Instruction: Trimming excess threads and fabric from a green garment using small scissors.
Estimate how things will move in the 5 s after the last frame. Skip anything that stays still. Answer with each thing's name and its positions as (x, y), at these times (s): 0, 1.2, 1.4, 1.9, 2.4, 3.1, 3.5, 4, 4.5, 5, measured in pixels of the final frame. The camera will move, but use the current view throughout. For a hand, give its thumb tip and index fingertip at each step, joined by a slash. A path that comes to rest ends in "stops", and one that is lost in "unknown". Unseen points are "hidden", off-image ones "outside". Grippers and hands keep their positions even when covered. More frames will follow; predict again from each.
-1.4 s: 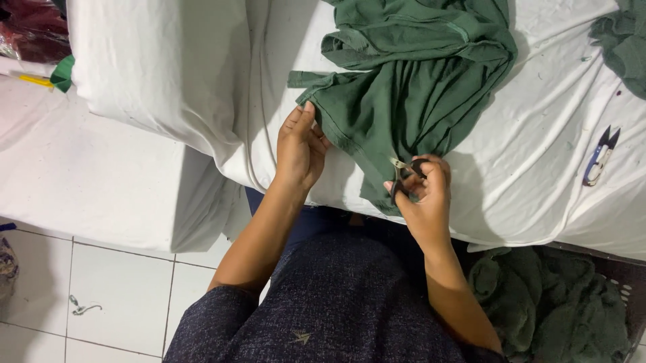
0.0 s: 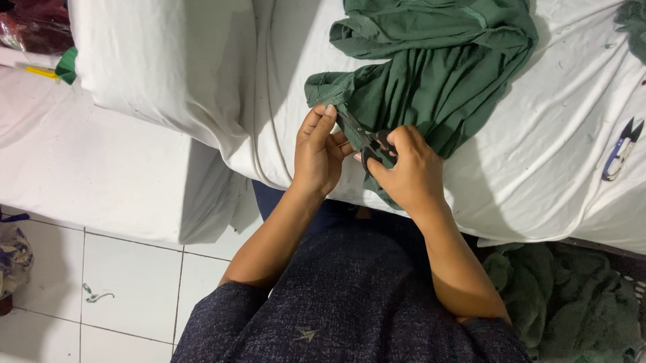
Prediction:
small black-handled scissors: (370, 143) (367, 149) (368, 149) (370, 150) (371, 151) (373, 156) (374, 156) (371, 160) (368, 160) (365, 159)
left hand: (331, 111)/(337, 115) (330, 109)/(336, 114) (330, 113)/(336, 118) (330, 113)/(340, 114) (333, 113)/(342, 114) (338, 122)/(345, 123) (339, 119)/(349, 119) (339, 126)/(348, 123) (345, 128)/(352, 123) (347, 131)/(353, 130)
right hand: (369, 161)/(388, 148) (362, 166)/(385, 157) (363, 165)/(387, 158) (365, 166)/(386, 159) (369, 166)/(387, 160) (372, 167)/(388, 163) (376, 168)/(390, 166) (370, 172)/(385, 167) (363, 173)/(379, 171) (364, 174)/(378, 174)

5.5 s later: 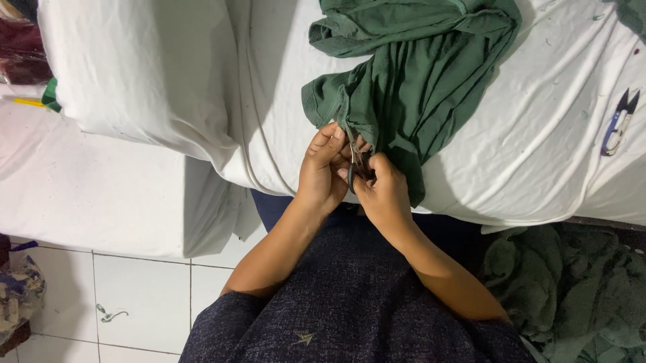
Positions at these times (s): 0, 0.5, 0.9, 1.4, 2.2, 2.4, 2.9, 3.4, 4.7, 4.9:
small black-handled scissors: (355, 159) (353, 158) (362, 170) (373, 155) (374, 154) (374, 156) (362, 165) stops
right hand: (354, 174)/(365, 177) (340, 169)/(352, 181) (347, 177)/(357, 185) (376, 167)/(391, 162) (376, 172)/(394, 163) (377, 170)/(393, 164) (354, 179)/(367, 178) (351, 174)/(365, 179) stops

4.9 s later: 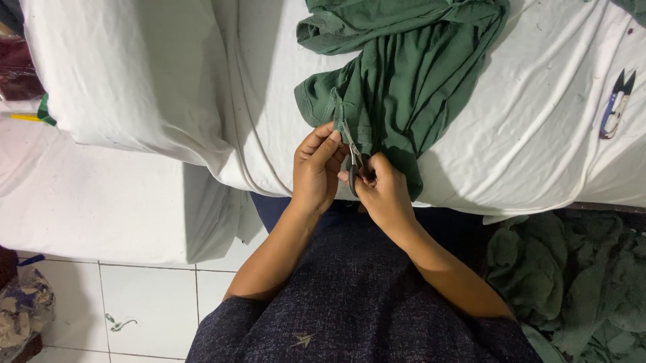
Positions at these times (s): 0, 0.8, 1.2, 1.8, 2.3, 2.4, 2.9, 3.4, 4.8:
small black-handled scissors: (354, 160) (365, 155) (358, 94) (405, 130) (355, 134) (358, 127) (359, 133) (353, 134) (354, 139)
left hand: (337, 135)/(342, 125) (337, 133)/(343, 124) (335, 137)/(339, 135) (309, 121)/(313, 117) (322, 120)/(310, 100) (317, 119)/(307, 101) (312, 111)/(307, 96) (314, 115)/(310, 97) (322, 123)/(314, 106)
right hand: (346, 170)/(357, 176) (349, 168)/(360, 179) (341, 111)/(370, 81) (377, 140)/(412, 117) (334, 142)/(359, 125) (338, 145)/(364, 127) (362, 149)/(382, 134) (360, 153)/(376, 136) (356, 155)/(374, 144)

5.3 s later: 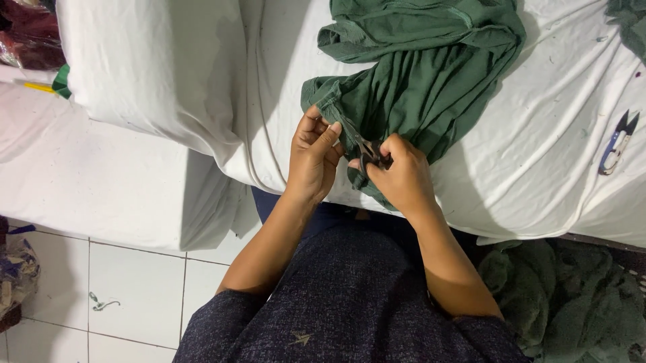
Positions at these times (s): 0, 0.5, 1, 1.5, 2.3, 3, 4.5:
green garment: (423, 75) (422, 74) (422, 74) (422, 75) (422, 74) (421, 74) (417, 94)
small black-handled scissors: (365, 149) (363, 148) (372, 137) (383, 137) (360, 145) (366, 140) (458, 157)
left hand: (333, 127)/(328, 111) (335, 121)/(333, 105) (332, 123)/(331, 112) (328, 116)/(316, 86) (328, 125)/(321, 100) (329, 126)/(323, 103) (353, 129)/(353, 106)
right hand: (368, 163)/(384, 157) (366, 164)/(382, 156) (359, 155)/(383, 157) (365, 149)/(383, 149) (361, 162)/(378, 151) (353, 156)/(381, 158) (437, 149)/(459, 155)

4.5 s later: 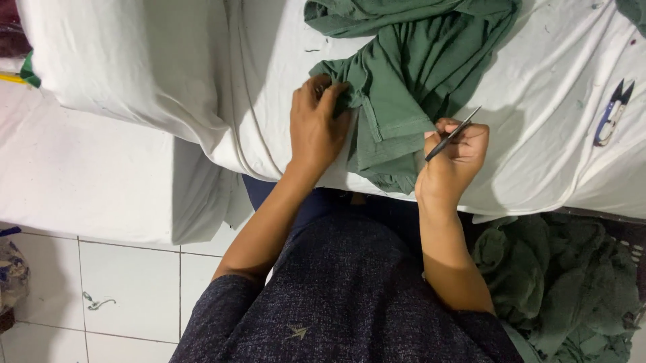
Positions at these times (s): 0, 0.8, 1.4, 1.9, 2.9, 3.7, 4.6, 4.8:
green garment: (409, 69) (393, 76) (387, 66) (419, 38) (579, 7) (402, 27) (438, 4) (392, 39)
small black-handled scissors: (452, 134) (389, 166) (513, 116) (406, 153) hidden (453, 85) (501, 99) (513, 102)
left hand: (344, 109)/(342, 84) (316, 108)/(266, 62) (256, 72)/(245, 76) (387, 188)/(379, 175) outside (242, 45)/(217, 27) (262, 23)/(240, 19) (262, 86)/(236, 63)
right hand: (431, 127)/(453, 132) (398, 169)/(408, 163) (491, 111)/(517, 114) (374, 165)/(401, 150) outside/(628, 69) (455, 104)/(472, 93) unknown

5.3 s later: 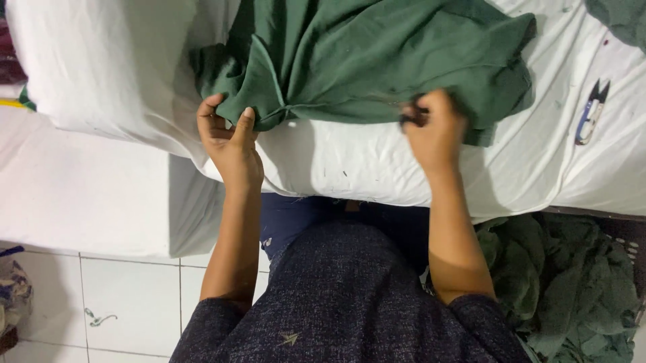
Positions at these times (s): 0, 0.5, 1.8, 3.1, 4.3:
green garment: (363, 61) (383, 64) (387, 62) (384, 78) (385, 74)
small black-handled scissors: (412, 111) (399, 139) (362, 104) (366, 145) (326, 143)
left hand: (245, 109)/(218, 100) (298, 142)/(262, 123) (293, 80)/(291, 66) (264, 139)/(267, 154) (254, 131)/(259, 140)
right hand: (405, 111)/(416, 105) (386, 128)/(404, 129) (339, 115)/(358, 98) (335, 158)/(364, 135) (330, 145)/(340, 137)

